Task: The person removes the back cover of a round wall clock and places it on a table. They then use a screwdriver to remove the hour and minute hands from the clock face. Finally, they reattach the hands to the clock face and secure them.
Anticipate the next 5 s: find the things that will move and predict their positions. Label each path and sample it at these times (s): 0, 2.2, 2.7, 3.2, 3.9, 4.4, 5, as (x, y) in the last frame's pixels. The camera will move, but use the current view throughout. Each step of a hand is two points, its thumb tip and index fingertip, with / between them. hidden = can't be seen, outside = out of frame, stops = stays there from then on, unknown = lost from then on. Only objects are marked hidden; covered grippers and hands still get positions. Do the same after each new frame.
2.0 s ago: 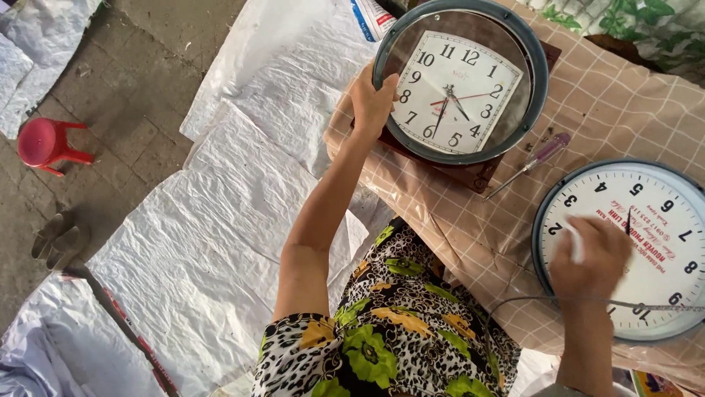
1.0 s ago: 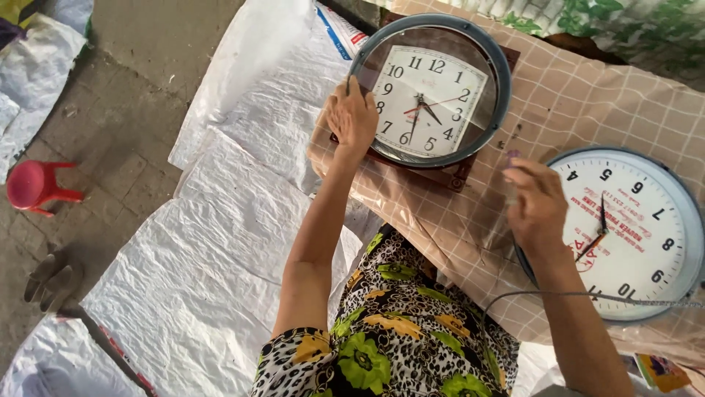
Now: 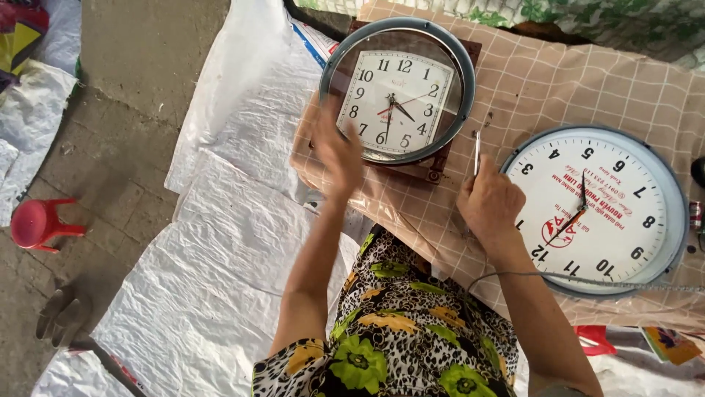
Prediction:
purple-handled screwdriver: (476, 171) (515, 166) stops
left hand: (351, 123)/(338, 104) (485, 193)/(490, 169) (496, 194)/(495, 167) (496, 192)/(494, 166) (526, 194)/(528, 165) (518, 194)/(526, 169) (572, 217)/(587, 193)

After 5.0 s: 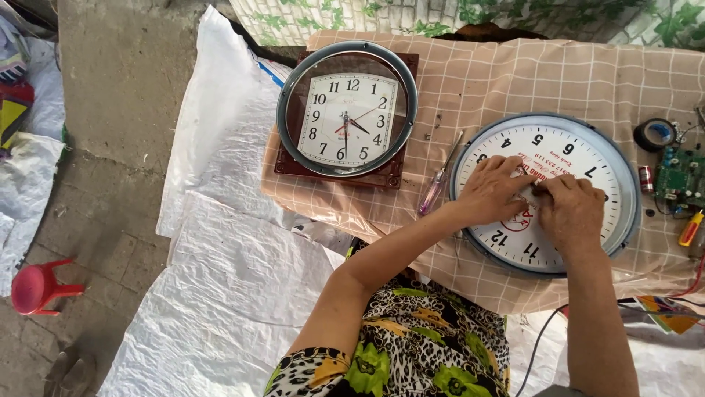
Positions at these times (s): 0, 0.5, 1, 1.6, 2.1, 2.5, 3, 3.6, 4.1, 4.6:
long black minute hand: hidden hidden (575, 190) (573, 188) (565, 161) (540, 157) (552, 155) (532, 155) (493, 172) (490, 177)
left hand: (525, 204)/(534, 179) (535, 191)/(537, 185) (536, 188)/(534, 192) (540, 184)/(539, 190) (536, 185)/(537, 188) stops
right hand: (541, 192)/(541, 187) (551, 197)/(556, 190) (532, 220)/(540, 205) (529, 231)/(535, 221) stops

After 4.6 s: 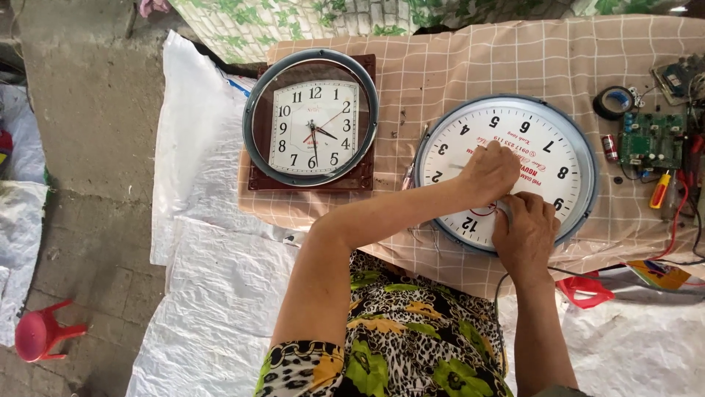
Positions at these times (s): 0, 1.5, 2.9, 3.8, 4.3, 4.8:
long black minute hand: (460, 167) hidden hidden (478, 207) (478, 206) (502, 207)
left hand: (504, 173)/(499, 172) (503, 166)/(492, 168) (496, 169)/(499, 168) (487, 171)/(495, 177) (489, 168)/(492, 176) (498, 172)/(500, 176)
right hand: (499, 214)/(504, 202) (621, 176)/(630, 172) (632, 184)/(632, 182) (624, 190)/(627, 183) (625, 196)/(625, 191) (624, 176)/(620, 174)

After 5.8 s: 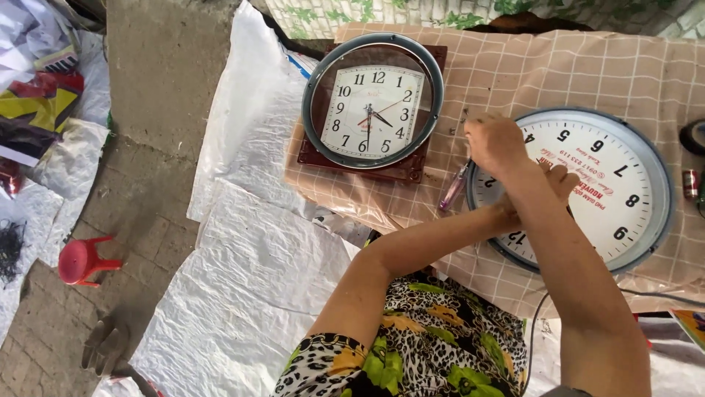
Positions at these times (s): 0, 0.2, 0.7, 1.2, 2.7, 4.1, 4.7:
long black minute hand: (572, 215) (575, 222) (581, 219) (581, 159) (552, 155) (549, 154) (546, 156)
left hand: (555, 187)/(545, 193) (559, 186)/(552, 187) (575, 194)/(569, 188) (575, 189)/(571, 189) (564, 191)/(569, 191) stops
right hand: (470, 135)/(471, 136) (468, 142)/(465, 137) (535, 241)/(535, 238) (503, 255)/(513, 245) (502, 252)/(512, 239) stops

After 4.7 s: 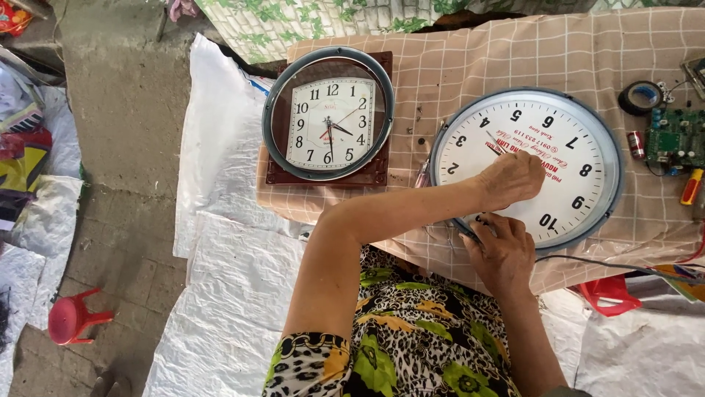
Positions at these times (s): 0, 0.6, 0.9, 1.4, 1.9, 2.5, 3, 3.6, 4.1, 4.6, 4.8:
long black minute hand: (495, 141) (518, 181) (530, 202) (507, 207) (522, 202) (540, 195) (551, 165) (549, 160) (544, 169) (542, 175) (539, 166)
left hand: (519, 176)/(521, 176) (518, 172)/(518, 174) (524, 173)/(521, 177) (527, 173)/(523, 176) (514, 174)/(520, 175) (513, 177)/(521, 175) (515, 176)/(519, 172) (524, 175)/(523, 172) (508, 167)/(516, 165) (509, 164)/(512, 168) (507, 166)/(509, 161)
right hand: (467, 237)/(473, 227) (465, 236)/(472, 227) (465, 236)/(471, 226) (467, 235)/(472, 227) (466, 235)/(469, 226) (467, 235)/(472, 228) (463, 237)/(472, 227) (463, 239)/(470, 228) (463, 240)/(471, 228) (497, 213)/(503, 208) (515, 189)/(520, 179)

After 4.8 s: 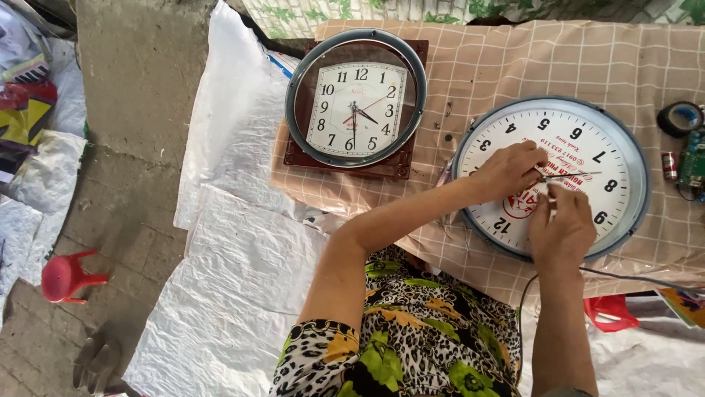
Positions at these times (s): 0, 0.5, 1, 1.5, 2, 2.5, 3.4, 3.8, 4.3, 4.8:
round white wall clock with blue rim: (551, 180) (551, 180) (547, 178) (556, 177) (559, 177) (558, 180) (563, 174) (562, 174) (566, 169) (563, 168)
long black minute hand: (573, 174) (583, 168) (538, 150) (541, 144) (522, 164) (529, 170) hidden hidden hidden (530, 196)
short black hour hand: hidden (528, 162) (528, 162) (528, 162) (528, 162) (528, 162) (532, 150) (533, 146) (539, 142) hidden
left hand: (536, 171)/(540, 166) (498, 165)/(509, 150) (474, 150)/(469, 120) (476, 143)/(480, 116) (478, 145)/(485, 114) (511, 153)/(525, 136) (537, 175)/(545, 178) (542, 174)/(549, 177) (546, 167)/(553, 170) (559, 167)/(551, 172)
right hand: (545, 195)/(551, 186) (543, 177)/(551, 174) (547, 176)/(544, 169) (542, 179)/(553, 161) (557, 182)/(556, 173) (527, 233)/(530, 229) (498, 245)/(504, 231) (498, 241)/(504, 226) (497, 236)/(504, 222) (497, 236)/(503, 221)

